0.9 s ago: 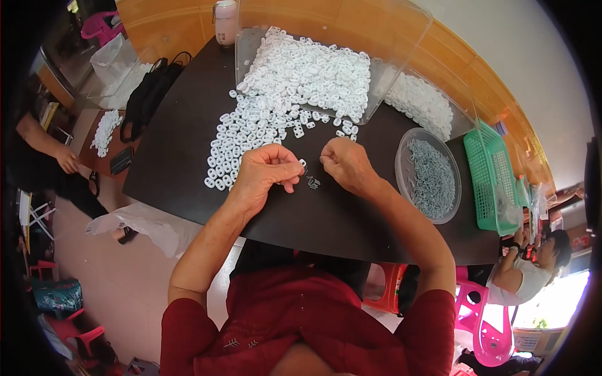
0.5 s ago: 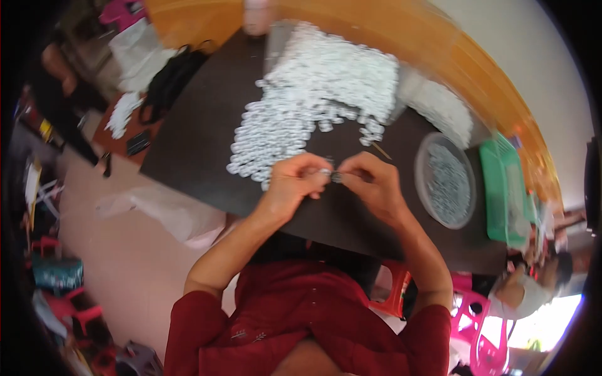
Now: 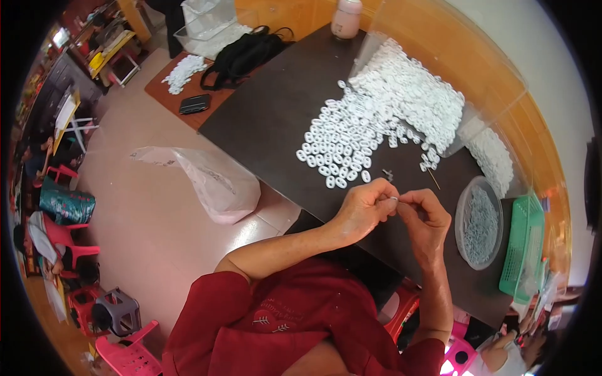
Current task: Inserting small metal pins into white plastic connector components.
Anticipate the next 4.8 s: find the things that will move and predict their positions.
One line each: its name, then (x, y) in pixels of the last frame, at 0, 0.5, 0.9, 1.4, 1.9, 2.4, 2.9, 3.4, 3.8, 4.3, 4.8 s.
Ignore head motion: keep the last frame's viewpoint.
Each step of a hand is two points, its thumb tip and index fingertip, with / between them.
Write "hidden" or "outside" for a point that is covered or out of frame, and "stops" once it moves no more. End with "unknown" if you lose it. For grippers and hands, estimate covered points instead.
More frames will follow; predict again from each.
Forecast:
small white plastic connector: (393, 198) (385, 202) (384, 204) (381, 204) (378, 199) (378, 201) (376, 196) (378, 201) hidden hidden hidden
small metal pin: hidden (389, 206) (388, 208) (384, 207) (380, 203) (381, 200) (381, 197) (383, 204) hidden hidden hidden
left hand: (393, 202)/(396, 200) (384, 202)/(388, 200) (383, 204)/(388, 204) (382, 206)/(383, 204) (378, 199)/(381, 196) stops
right hand: (400, 204)/(402, 198) (394, 210)/(397, 199) (392, 211)/(397, 200) (387, 210)/(393, 200) (385, 207)/(389, 196) (385, 206)/(386, 205) (391, 198)/(391, 195) (408, 142)/(403, 132) (400, 142)/(397, 136) (396, 142)/(397, 138) (392, 143)/(393, 137)

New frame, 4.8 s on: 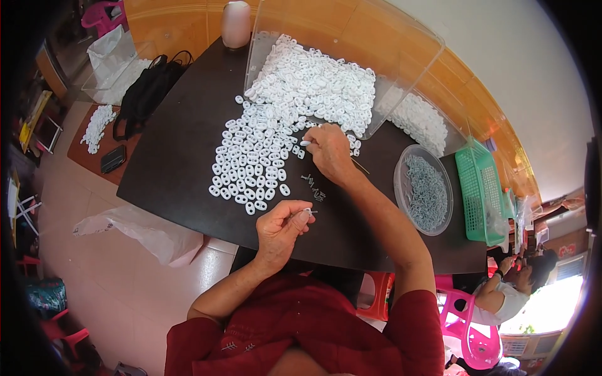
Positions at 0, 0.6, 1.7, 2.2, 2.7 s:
white oval plastic connector: (306, 143) (321, 195) (313, 202) (314, 202) (308, 206)
right hand: (310, 144)/(309, 138) (324, 201)/(320, 193) (318, 202)/(313, 196) (319, 202)/(315, 193) (314, 205)/(310, 197)

